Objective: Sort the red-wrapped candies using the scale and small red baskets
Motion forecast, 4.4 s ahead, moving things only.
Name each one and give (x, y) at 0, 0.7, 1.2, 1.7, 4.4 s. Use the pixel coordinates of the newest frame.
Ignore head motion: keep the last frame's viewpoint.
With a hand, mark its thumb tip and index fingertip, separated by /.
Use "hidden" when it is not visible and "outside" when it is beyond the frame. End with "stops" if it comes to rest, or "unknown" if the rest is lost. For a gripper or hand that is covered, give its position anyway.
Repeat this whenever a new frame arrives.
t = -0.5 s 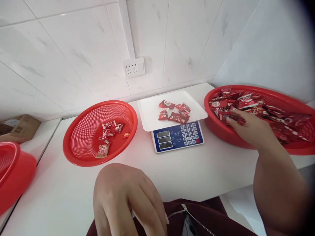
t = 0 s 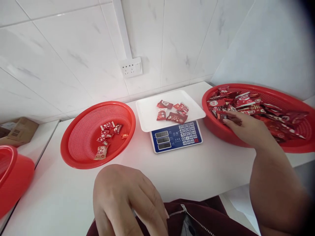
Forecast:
small red plastic basket with sticker: (13, 178) (13, 178) (13, 178) (13, 178) (95, 130)
long dark red candy: (176, 118) (176, 118) (171, 115) (168, 114) (165, 114)
right hand: (224, 119)/(223, 113) (225, 119)/(223, 113) (228, 119)/(223, 114) (228, 119)/(223, 114) (231, 121)/(226, 116)

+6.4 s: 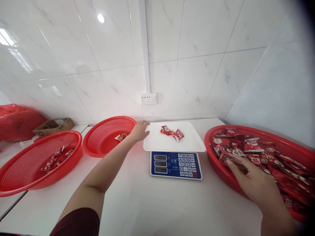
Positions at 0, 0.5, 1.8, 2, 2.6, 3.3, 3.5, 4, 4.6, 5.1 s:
dark red candy with white logo: (166, 129) (166, 132) (122, 142) (122, 142) hidden hidden hidden hidden hidden hidden
red candy with white edge: (179, 134) (179, 134) (171, 138) (171, 138) hidden hidden hidden hidden hidden hidden
red candy with round white logo: hidden hidden hidden hidden hidden hidden (222, 135) (163, 140) stops
left hand: (147, 131)/(150, 125) (168, 136)/(167, 132) (177, 139)/(176, 136) (175, 138)/(175, 135) (132, 131)/(133, 128) (134, 128)/(135, 127) (134, 128)/(135, 127) (130, 128)/(130, 126) (134, 129)/(134, 127) (136, 131)/(137, 129)

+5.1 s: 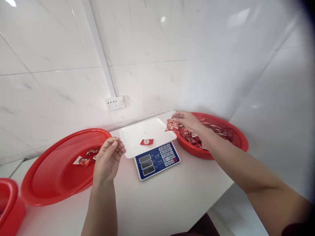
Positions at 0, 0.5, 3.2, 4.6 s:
red candy with gold pattern: (172, 125) (148, 136) stops
left hand: (118, 141)/(118, 140) (114, 142)/(114, 140) (124, 141)/(124, 138) (118, 142)/(119, 141)
right hand: (172, 120)/(172, 118) (190, 120)/(187, 116) (211, 139)/(207, 134) (155, 128)/(154, 126)

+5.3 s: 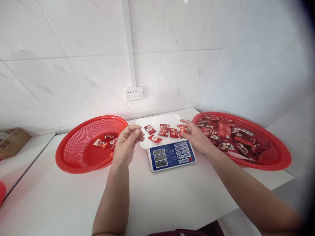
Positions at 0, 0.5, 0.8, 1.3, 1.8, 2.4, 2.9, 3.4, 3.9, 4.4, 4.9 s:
dark red candy with white label: hidden hidden hidden hidden hidden (211, 121) (167, 153) (167, 140) (166, 133) (166, 128) (159, 135)
left hand: (138, 131)/(139, 129) (144, 130)/(143, 128) (145, 130)/(145, 128) (144, 130)/(144, 128) (143, 130)/(143, 128) (143, 130)/(144, 129) (140, 131)/(140, 129) (194, 216)/(201, 198) (175, 148)/(177, 142) (172, 129)/(168, 125) (132, 219)/(148, 219)
right hand: (179, 132)/(178, 120) (221, 144)/(218, 132) (229, 140)/(225, 132) (242, 129)/(240, 122) (211, 139)/(209, 137) (208, 125)/(206, 125) (196, 136)/(193, 131) (231, 145)/(229, 139) (227, 146)/(224, 141) (226, 146)/(222, 143) (224, 147)/(222, 143)

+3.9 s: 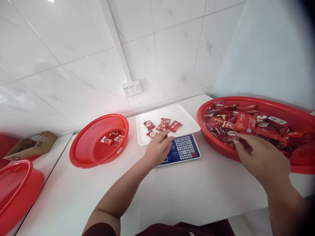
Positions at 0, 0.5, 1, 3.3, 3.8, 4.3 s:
dark red candy with white label: (163, 129) (166, 122) (157, 131) stops
small orange-red candy: hidden hidden hidden hidden (207, 117) (169, 129)
left hand: (171, 145)/(175, 138) (171, 123)/(169, 118) outside/(93, 232) unknown
right hand: (237, 140)/(236, 134) (235, 141)/(233, 137) (234, 142)/(233, 136) (230, 116)/(241, 122) (204, 109)/(211, 116) (203, 117)/(203, 116)

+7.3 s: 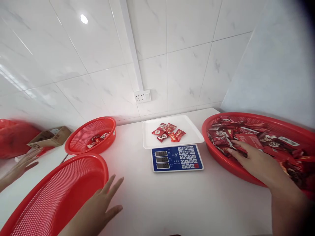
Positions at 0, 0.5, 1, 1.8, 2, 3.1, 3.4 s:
small red plastic basket: (59, 199) (103, 192) (107, 158) (111, 143) stops
red candy with lettering: (180, 134) (180, 134) (180, 134) (172, 134) (171, 133) (117, 157) (117, 157)
small orange-red candy: (174, 137) (174, 137) (174, 137) (168, 133) (167, 133) (117, 159) (117, 159)
left hand: (118, 204)/(120, 178) outside/(149, 212) (123, 177)/(144, 169) (145, 182)/(149, 180) (144, 180)/(148, 179) (146, 180)/(152, 178) (146, 179)/(151, 178)
right hand: (228, 147)/(231, 141) (229, 147)/(231, 141) (235, 145)/(235, 138) (164, 136)/(163, 130) (165, 134)/(166, 131) (155, 142)/(152, 134) (151, 129)/(150, 129)

